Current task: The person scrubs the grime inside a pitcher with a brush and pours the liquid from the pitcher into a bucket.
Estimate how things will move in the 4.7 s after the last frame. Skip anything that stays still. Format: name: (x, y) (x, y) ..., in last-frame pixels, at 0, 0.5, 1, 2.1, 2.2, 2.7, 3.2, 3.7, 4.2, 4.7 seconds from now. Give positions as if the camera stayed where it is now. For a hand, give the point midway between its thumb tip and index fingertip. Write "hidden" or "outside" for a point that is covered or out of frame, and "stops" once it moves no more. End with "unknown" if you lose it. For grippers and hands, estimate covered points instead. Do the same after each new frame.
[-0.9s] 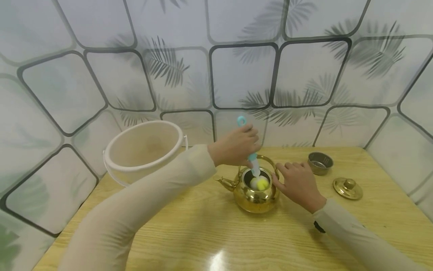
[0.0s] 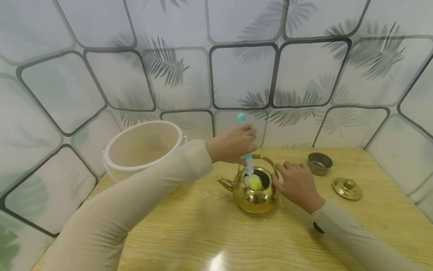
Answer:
blue-handled sponge brush: (248, 158) (251, 155) (254, 157) (256, 160) (257, 160) (256, 161) (254, 161) (252, 159) (253, 159) (256, 159)
left hand: (247, 157) (250, 153) (253, 153) (255, 158) (256, 159) (255, 161) (252, 161) (251, 156) (250, 153) (255, 152)

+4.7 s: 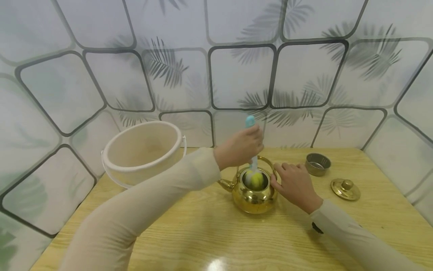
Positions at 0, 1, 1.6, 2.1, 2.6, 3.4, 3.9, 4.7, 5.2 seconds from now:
left hand: (254, 152) (257, 158) (255, 162) (253, 164) (251, 160) (252, 152) (253, 154) (255, 158) (254, 159)

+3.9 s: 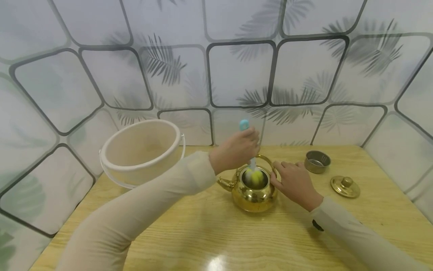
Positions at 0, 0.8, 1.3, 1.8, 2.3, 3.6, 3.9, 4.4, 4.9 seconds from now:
left hand: (252, 152) (254, 157) (253, 157) (255, 158) (257, 160) (252, 156) (254, 151) (256, 147) (258, 148)

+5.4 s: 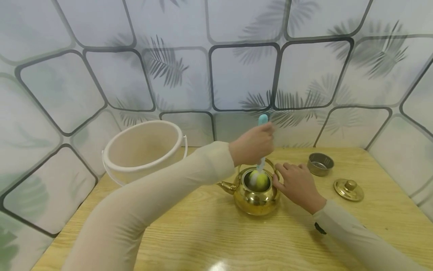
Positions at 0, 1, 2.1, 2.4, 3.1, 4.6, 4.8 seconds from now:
blue-handled sponge brush: (262, 159) (262, 161) (258, 162) (257, 162) (252, 161) (263, 161) (265, 161)
left hand: (259, 155) (261, 158) (257, 164) (256, 164) (250, 160) (262, 156) (263, 157)

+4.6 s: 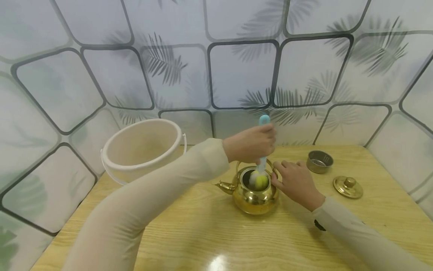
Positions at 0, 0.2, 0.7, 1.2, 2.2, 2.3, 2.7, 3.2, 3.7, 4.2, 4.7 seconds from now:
blue-handled sponge brush: (262, 159) (264, 160) (262, 161) (260, 162) (251, 162) (252, 161) (254, 160) (257, 158) (255, 157) stops
left hand: (261, 154) (262, 155) (261, 158) (259, 161) (251, 160) (251, 159) (252, 155) (253, 153) (252, 153) (252, 153) (253, 156)

